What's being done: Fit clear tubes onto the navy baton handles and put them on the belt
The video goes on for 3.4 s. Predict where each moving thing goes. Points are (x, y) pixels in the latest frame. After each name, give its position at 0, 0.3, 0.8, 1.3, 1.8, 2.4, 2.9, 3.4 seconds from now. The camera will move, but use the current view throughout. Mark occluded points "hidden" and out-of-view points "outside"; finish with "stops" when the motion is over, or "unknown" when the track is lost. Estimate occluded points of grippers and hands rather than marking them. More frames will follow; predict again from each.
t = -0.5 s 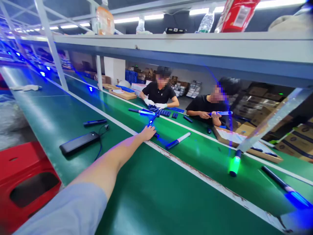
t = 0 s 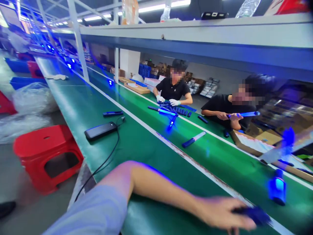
navy baton handle with LED core: (254, 215) (262, 228) outside outside outside outside outside outside

